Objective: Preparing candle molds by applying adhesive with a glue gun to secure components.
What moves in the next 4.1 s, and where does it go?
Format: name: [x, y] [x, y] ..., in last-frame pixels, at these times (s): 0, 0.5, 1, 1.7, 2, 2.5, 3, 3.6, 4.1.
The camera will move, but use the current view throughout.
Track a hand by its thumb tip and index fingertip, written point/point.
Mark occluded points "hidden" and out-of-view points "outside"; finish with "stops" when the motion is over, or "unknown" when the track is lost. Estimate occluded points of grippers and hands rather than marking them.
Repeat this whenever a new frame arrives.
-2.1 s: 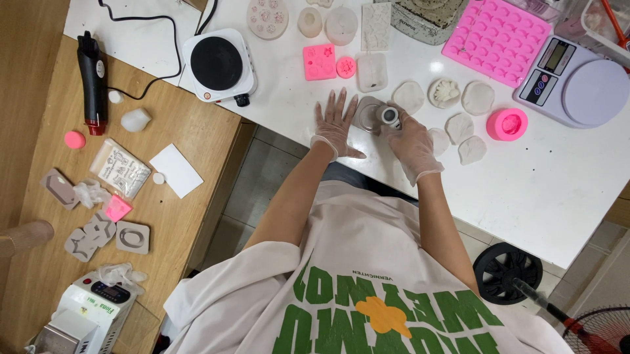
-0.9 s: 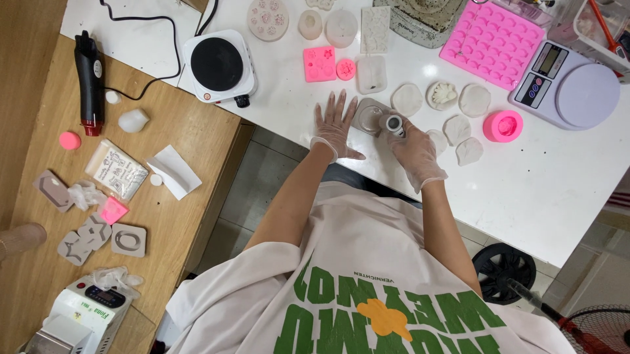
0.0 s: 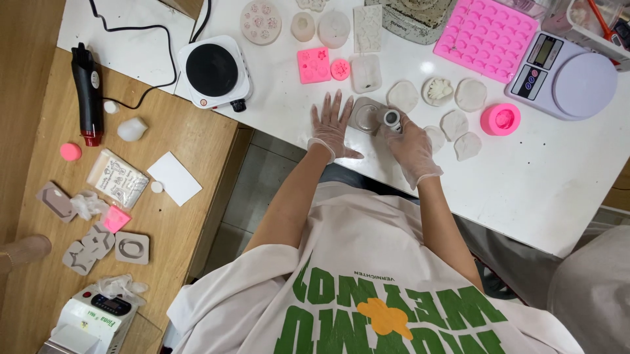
gray and white handheld gun tool: [389, 120] [382, 121] [390, 115] [384, 118] [401, 118] [404, 119] [400, 119] stops
right hand: [383, 130]/[390, 111] [382, 136]/[389, 121] [385, 127]/[394, 115] [378, 129]/[387, 117] [389, 128]/[402, 115] [394, 132]/[406, 116] [393, 133]/[404, 117] stops

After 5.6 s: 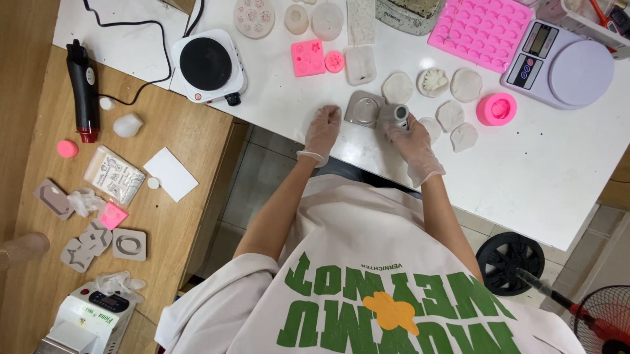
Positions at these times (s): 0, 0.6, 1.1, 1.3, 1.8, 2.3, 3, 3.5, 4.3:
gray and white handheld gun tool: [398, 116] [387, 128] [393, 123] [380, 122] [394, 120] [391, 124] [389, 127] [391, 123] [383, 133]
gray square mold with round cavity: [364, 109] [364, 109] [361, 112] [361, 112] [365, 112] [361, 114] [352, 115] [358, 118] [361, 119]
left hand: [339, 112]/[339, 109] [348, 121]/[347, 120] [345, 121]/[344, 122] [348, 123]/[346, 122] [353, 124]/[349, 122] [347, 125]/[343, 123] [341, 128]/[341, 129] [363, 138]/[357, 136] [364, 140]/[362, 141]
right hand: [385, 130]/[396, 115] [383, 141]/[393, 123] [386, 136]/[399, 120] [371, 132]/[382, 121] [382, 129]/[387, 126] [376, 134]/[386, 126] [371, 135]/[383, 131] [379, 129]/[394, 124] [369, 138]/[376, 128]

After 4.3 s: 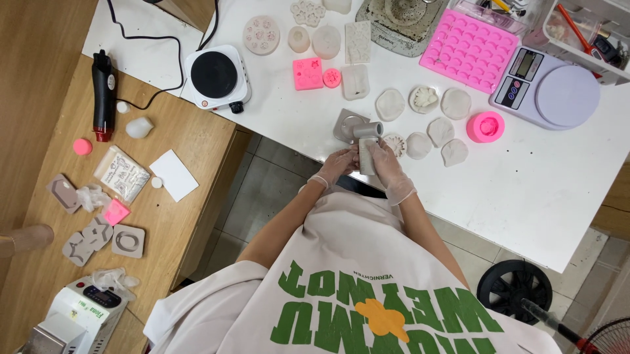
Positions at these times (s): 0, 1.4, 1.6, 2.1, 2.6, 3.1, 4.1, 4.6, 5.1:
gray and white handheld gun tool: [367, 137] [356, 128] [351, 131] [357, 128] [356, 120] [361, 120] [366, 122] [358, 134] [366, 134]
left hand: [356, 149]/[355, 150] [349, 145]/[349, 147] [354, 145]/[352, 147] [344, 145]/[354, 146] [344, 145]/[354, 145] [341, 138]/[343, 140] [336, 134]/[335, 134] stops
right hand: [352, 140]/[363, 133] [357, 141]/[362, 127] [353, 144]/[357, 127] [358, 140]/[365, 126] [362, 134]/[365, 118] [363, 132]/[370, 121] [361, 134]/[371, 132] [361, 147]/[365, 133] [366, 146]/[371, 131]

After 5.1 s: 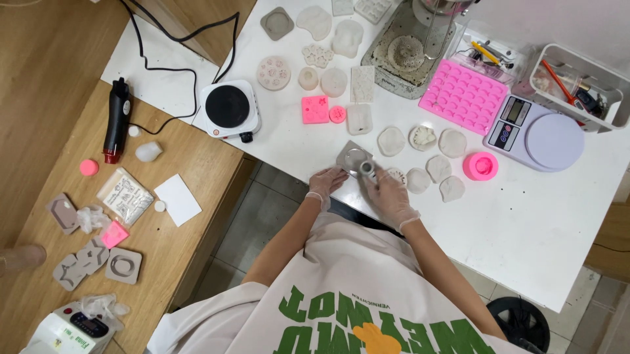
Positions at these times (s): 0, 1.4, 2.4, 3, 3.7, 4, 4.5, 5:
gray and white handheld gun tool: [366, 170] [370, 162] [353, 163] [351, 162] [361, 153] [367, 152] [349, 160] [353, 161]
left hand: [339, 168]/[338, 169] [322, 159]/[324, 163] unknown
right hand: [366, 181]/[371, 168] [362, 175]/[371, 160] [359, 180]/[360, 160] [355, 177]/[359, 159] [357, 165]/[367, 155] [360, 168]/[373, 154] [345, 171]/[356, 160] [352, 172]/[360, 162]

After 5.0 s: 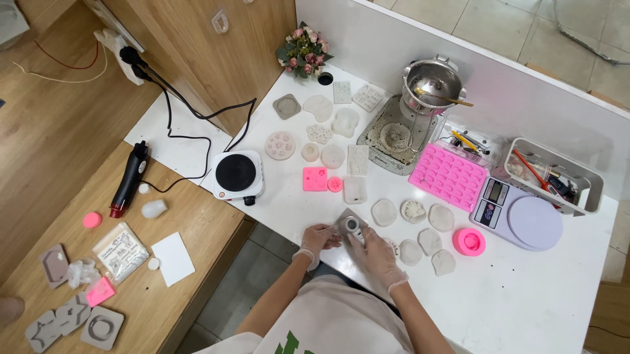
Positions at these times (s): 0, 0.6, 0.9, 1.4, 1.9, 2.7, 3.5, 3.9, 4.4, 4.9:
gray and white handheld gun tool: [352, 227] [356, 231] [356, 233] [364, 221] [367, 223] [367, 223] [361, 232] [354, 241] stops
right hand: [351, 238]/[359, 229] [357, 244]/[363, 232] [358, 248]/[362, 231] [362, 230]/[371, 223] [365, 236]/[373, 225] [363, 233]/[371, 223] [355, 243]/[367, 236] [347, 255]/[359, 242] stops

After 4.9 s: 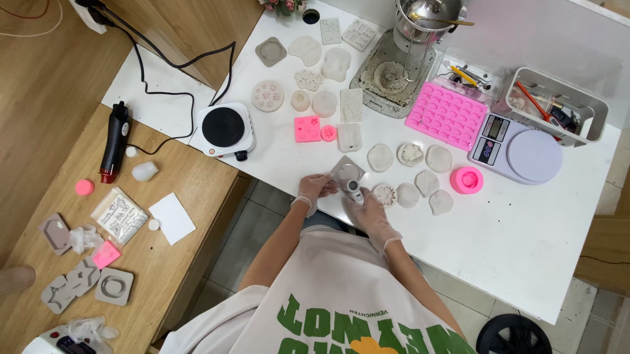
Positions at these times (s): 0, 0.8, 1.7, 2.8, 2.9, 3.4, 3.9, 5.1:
gray and white handheld gun tool: [352, 189] [354, 183] [359, 177] [364, 190] [368, 187] [355, 192] [369, 185] [361, 193]
right hand: [348, 200]/[357, 188] [350, 192]/[361, 180] [352, 188]/[354, 189] [350, 200]/[358, 191] [356, 202]/[360, 197] [347, 205]/[359, 190] [358, 195]/[375, 187] [355, 206]/[363, 197]

